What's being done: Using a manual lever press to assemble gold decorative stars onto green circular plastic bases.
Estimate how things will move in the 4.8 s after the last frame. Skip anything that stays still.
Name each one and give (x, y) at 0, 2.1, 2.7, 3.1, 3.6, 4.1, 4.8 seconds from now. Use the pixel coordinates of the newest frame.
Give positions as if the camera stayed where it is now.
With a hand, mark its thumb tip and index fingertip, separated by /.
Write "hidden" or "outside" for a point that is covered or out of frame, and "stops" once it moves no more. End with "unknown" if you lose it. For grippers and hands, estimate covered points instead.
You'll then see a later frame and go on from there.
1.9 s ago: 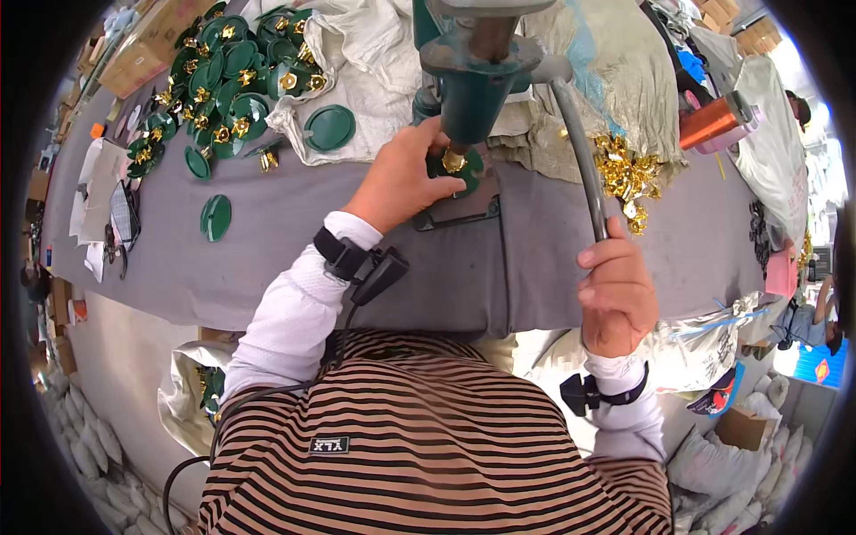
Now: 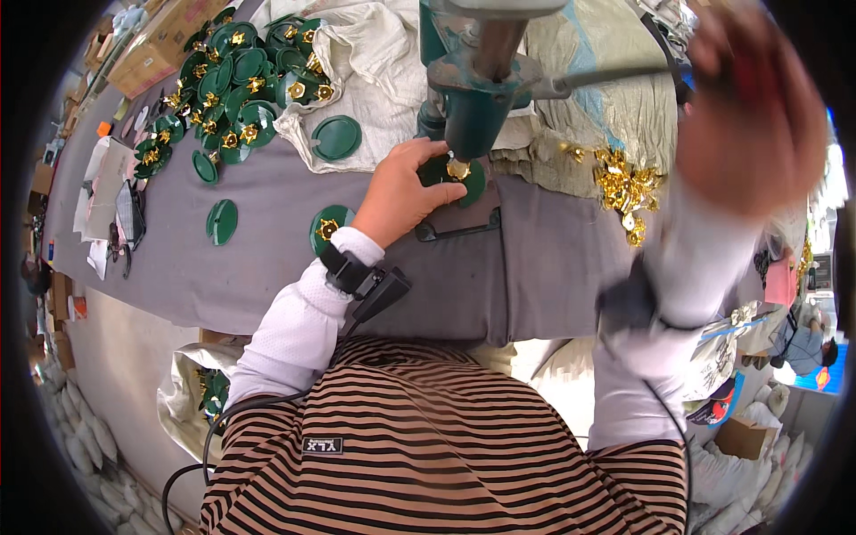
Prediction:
metal press lever with red knob: (642, 71) outside (602, 28) (622, 31) (614, 168) outside outside
green base with gold star: hidden hidden (430, 194) (467, 182) (465, 183) (361, 228) (342, 240)
green base with gold star: (253, 127) (253, 127) (253, 127) (253, 127) (253, 127) (253, 127) (354, 165)
left hand: (467, 190)/(459, 153) (231, 155)/(217, 144) (436, 204)/(430, 172) (475, 192)/(465, 160) (470, 189)/(457, 157) (382, 237)/(382, 204) (344, 170)/(325, 135)

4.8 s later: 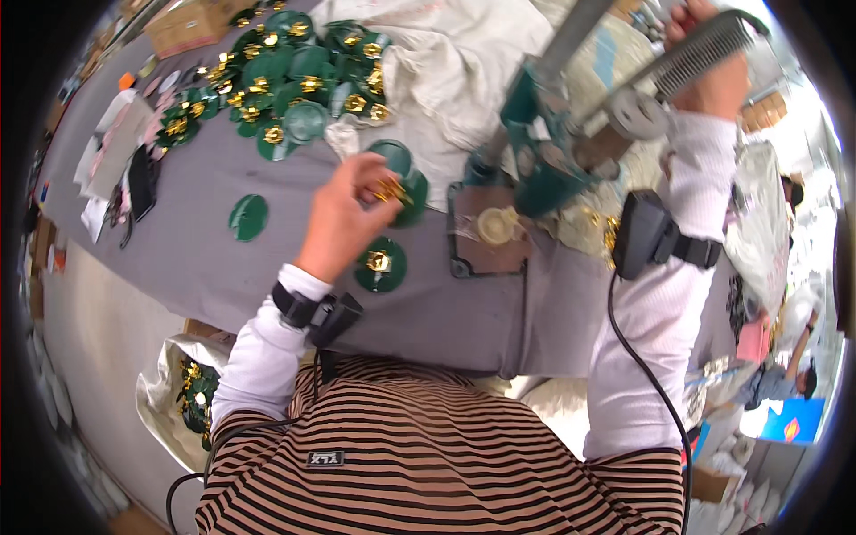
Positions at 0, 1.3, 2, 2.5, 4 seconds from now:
metal press lever with red knob: (649, 74) (658, 125) (626, 81) (640, 88) (631, 229)
green base with gold star: (380, 265) (380, 265) (261, 314) hidden hidden
green base with gold star: (397, 195) (500, 229) (255, 302) hidden hidden
green base with gold star: (274, 140) (274, 140) (274, 140) (265, 145) (501, 227)
left hand: (385, 198)/(371, 161) (501, 230)/(490, 205) (266, 312)/(256, 301) (268, 162)/(250, 141) (494, 231)/(488, 182)
right hand: (690, 2)/outside (710, 39)/(708, 12) outside (685, 1)/outside (673, 327)/(650, 325)

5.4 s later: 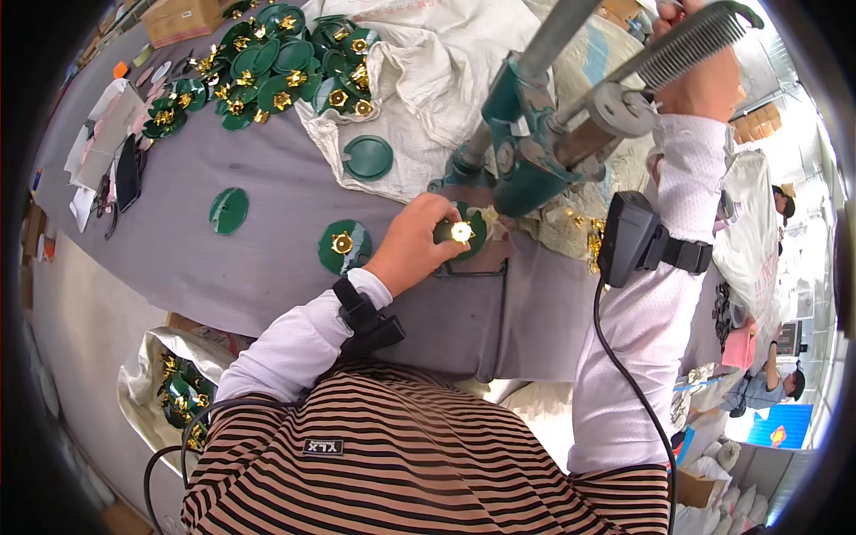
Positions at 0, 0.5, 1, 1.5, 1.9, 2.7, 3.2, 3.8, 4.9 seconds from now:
metal press lever with red knob: (633, 67) (661, 202) (652, 218) (629, 88) (641, 91) (673, 159) (656, 142) (633, 120) (649, 139)
green base with gold star: (345, 246) (345, 246) (345, 246) (345, 246) (206, 321) hidden hidden hidden hidden
green base with gold star: (461, 235) (483, 229) (486, 225) (360, 247) (211, 306) hidden hidden hidden hidden
pile of green bases with gold stars: (267, 64) (267, 64) (267, 64) (267, 64) (267, 64) (267, 64) (276, 62) (268, 71) (291, 82)
left hand: (461, 245)/(452, 219) (475, 235)/(472, 206) (489, 237)/(480, 189) (382, 246)/(376, 214) (223, 313)/(214, 306) (195, 59)/(177, 61) (233, 65)/(218, 83) (274, 98)/(263, 97) (272, 47)/(273, 44)
right hand: (698, 2)/outside (766, 246)/(749, 230) (749, 276)/(724, 271) (696, 6)/outside (699, 19)/(684, 3) (744, 76)/(727, 63) (741, 59)/(719, 61) (715, 43)/(698, 28) (731, 62)/(713, 44)

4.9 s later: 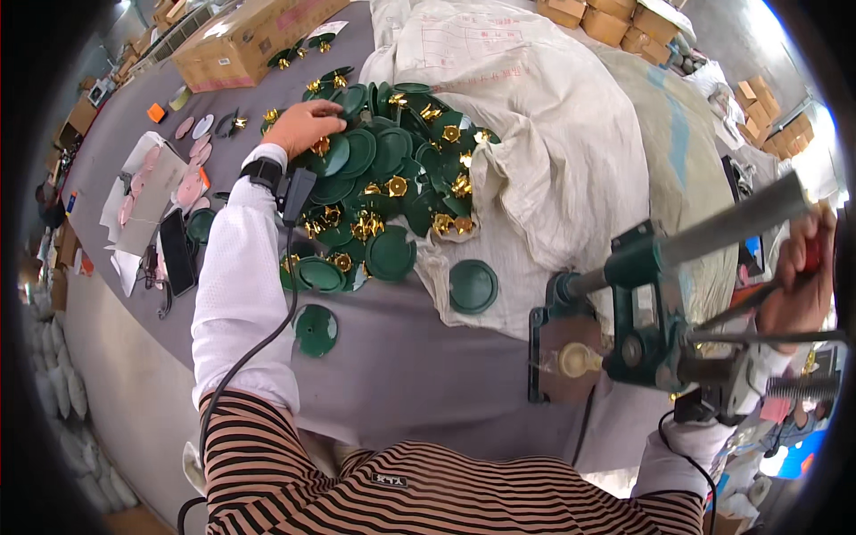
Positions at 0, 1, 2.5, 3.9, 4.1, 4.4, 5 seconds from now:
metal press lever with red knob: (742, 305) (736, 307) (745, 261) (726, 291) (719, 385) (682, 407) (736, 239)
pile of green bases with gold stars: (372, 177) (357, 186) stops
green base with gold star: hidden (479, 249) (566, 376) (466, 395) stops
green base with gold star: hidden hidden hidden (570, 347) (571, 355) (573, 354) (462, 377)
left hand: (342, 123)/(339, 114) (469, 242)/(459, 225) (563, 367)/(561, 315) (567, 353)/(561, 331) (569, 364)/(570, 329) (583, 360)/(582, 321) (465, 383)/(452, 360)
right hand: (827, 238)/(818, 209) (823, 202)/(812, 183) (822, 197)/(807, 156) (829, 190)/(817, 169) (742, 366)/(729, 363) (671, 487)/(659, 479) (817, 179)/(805, 141)

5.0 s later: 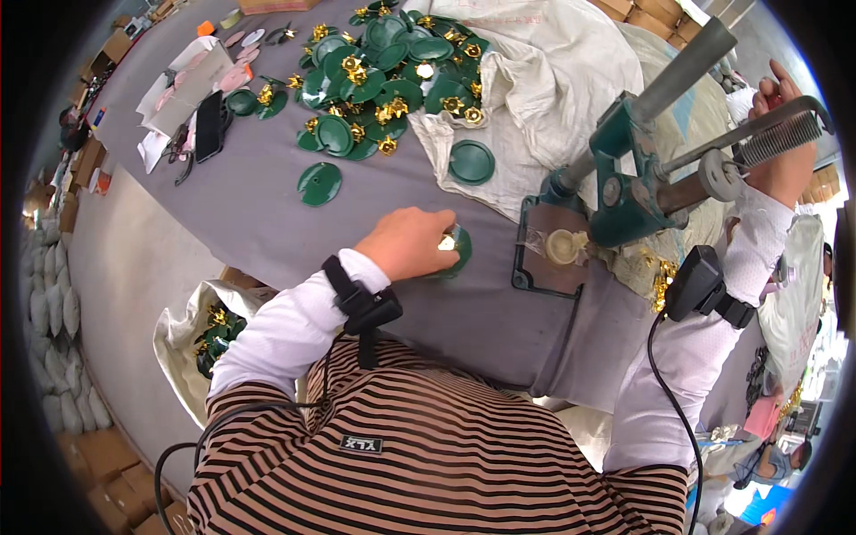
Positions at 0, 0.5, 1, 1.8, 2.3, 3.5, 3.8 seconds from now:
metal press lever with red knob: (716, 142) (721, 159) (722, 163) (727, 194) (689, 281) (727, 162) (729, 167)
green base with gold star: (334, 135) (334, 135) (351, 190) (571, 248) (564, 247) hidden hidden
gold decorative star: (388, 144) (388, 144) (388, 144) (388, 144) (388, 144) (380, 159) (379, 163)
left hand: (451, 251)/(442, 229) (265, 240)/(254, 215) (351, 235)/(349, 216) (569, 254)/(573, 205) (564, 255)/(570, 202) (401, 161)/(401, 144) (381, 172)/(378, 164)
right hand: (781, 82)/(769, 60) (766, 85)/(774, 74) (785, 90)/(772, 73) (801, 121)/(792, 109) (700, 390)/(683, 382) (781, 87)/(767, 72) (783, 93)/(770, 76)

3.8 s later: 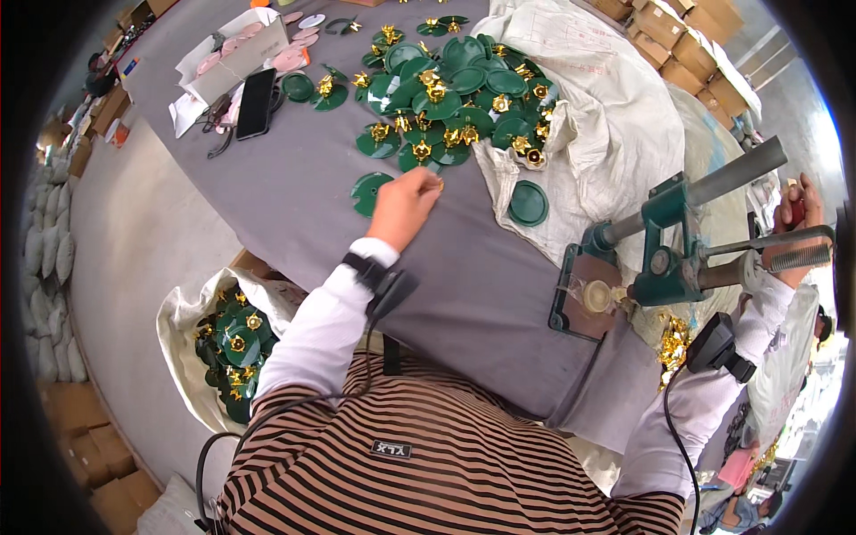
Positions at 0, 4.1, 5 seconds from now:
green round plastic base: (372, 194) (601, 296) (490, 279)
gold decorative star: (437, 187) (605, 289) (490, 275)
left hand: (433, 194)/(431, 186) (582, 295)/(582, 256) (481, 285)/(490, 251)

